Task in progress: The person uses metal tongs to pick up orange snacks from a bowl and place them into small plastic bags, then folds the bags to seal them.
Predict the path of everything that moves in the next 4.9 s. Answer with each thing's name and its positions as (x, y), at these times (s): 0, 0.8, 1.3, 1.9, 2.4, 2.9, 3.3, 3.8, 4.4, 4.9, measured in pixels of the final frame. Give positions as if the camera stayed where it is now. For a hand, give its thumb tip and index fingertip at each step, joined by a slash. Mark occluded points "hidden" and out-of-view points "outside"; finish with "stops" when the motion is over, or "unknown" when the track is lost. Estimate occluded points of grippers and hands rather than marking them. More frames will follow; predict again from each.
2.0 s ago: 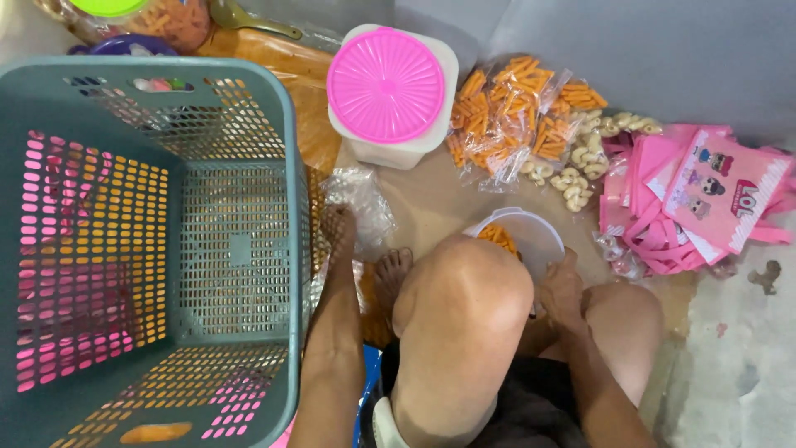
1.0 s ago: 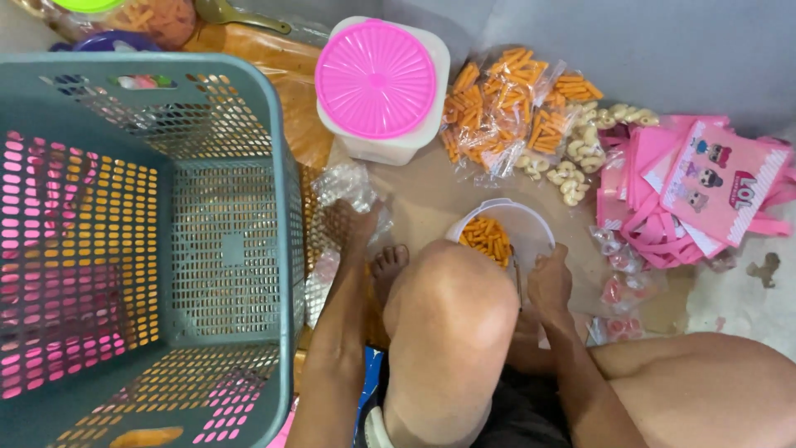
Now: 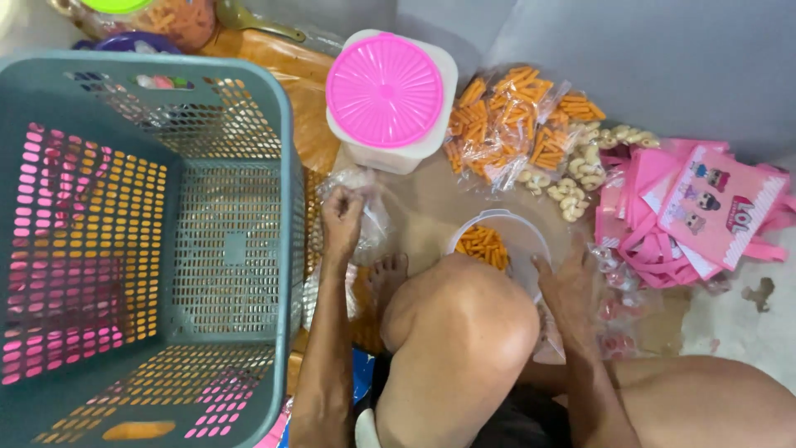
metal tongs: hidden (504, 308) (504, 308) (504, 308) (504, 308) (484, 309) (515, 298) (570, 219) (541, 198) (551, 220)
small clear plastic bag: (352, 183) (568, 277) (591, 218) (572, 203) (566, 189) (537, 158) (508, 158) (516, 149) (547, 177) (495, 160)
left hand: (362, 197)/(358, 208) (595, 258)/(589, 252) (607, 253)/(596, 223) (602, 228)/(583, 215) (597, 209)/(573, 202) (551, 157)/(517, 154) (515, 149)/(490, 153) (525, 134)/(496, 144) (574, 199)/(543, 180) (512, 147)/(511, 148)
right hand: (535, 261)/(575, 237) (609, 258)/(600, 213) (611, 211)/(615, 214) (605, 206)/(602, 208) (590, 214)/(594, 200) (493, 309)/(501, 309) (544, 303)/(540, 294) (611, 258)/(617, 239) (564, 249)/(574, 223) (579, 260)/(584, 238)

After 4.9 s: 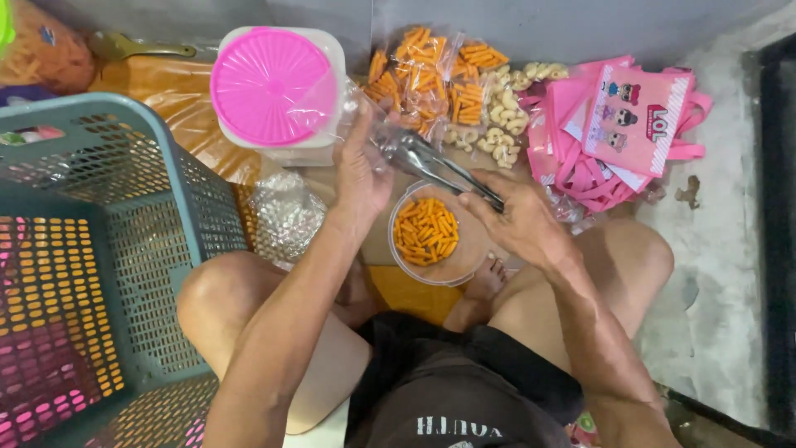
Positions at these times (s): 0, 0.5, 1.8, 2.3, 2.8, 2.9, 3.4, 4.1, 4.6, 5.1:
metal tongs: (440, 168) (433, 160) (449, 227) (456, 232) (467, 216) (452, 204) (419, 198) (469, 232) (453, 230) (476, 229)
small clear plastic bag: (361, 122) (358, 123) (342, 132) (344, 137) (365, 165) (369, 169) (369, 176) (357, 200) (356, 198) (362, 204)
orange snack stick: hidden hidden hidden hidden (428, 207) (417, 197) (392, 192) (332, 195) (333, 190) (335, 199)
left hand: (369, 104)/(377, 106) (328, 100)/(368, 101) (370, 117)/(369, 123) (361, 120)/(360, 127) (364, 138)/(367, 155) (372, 140)/(375, 156) (366, 148)/(385, 168) (347, 179)/(369, 183) (354, 180)/(373, 182) (355, 183)/(371, 193)
right hand: (463, 199)/(464, 177) (447, 194)/(457, 157) (455, 230)/(458, 230) (463, 236)/(473, 237) (484, 227)/(494, 226) (474, 217)/(488, 212) (435, 226)/(457, 216) (485, 239)/(489, 237) (465, 232)/(465, 239) (498, 247)/(498, 237)

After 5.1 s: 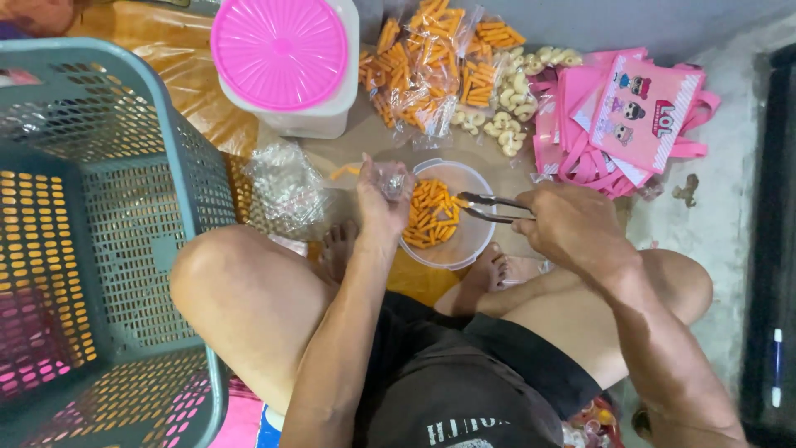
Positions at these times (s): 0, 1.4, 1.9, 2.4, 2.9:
metal tongs: (498, 208) (457, 214) (491, 210) (460, 209) (481, 218)
orange snack stick: (342, 171) (347, 169) (343, 173) (357, 162) (350, 158)
orange snack stick: (461, 202) (358, 173) (353, 177) (369, 166) (362, 165)
orange snack stick: hidden hidden (459, 200) (416, 184) (377, 163)
left hand: (364, 155)/(381, 167) (374, 154)/(390, 161) (368, 158)/(383, 163) (379, 154)/(399, 159) (395, 157)/(404, 156)
right hand: (519, 228)/(517, 218) (471, 210)/(474, 217) (517, 225)/(517, 233) (481, 243)/(483, 213) (493, 242)/(494, 218)

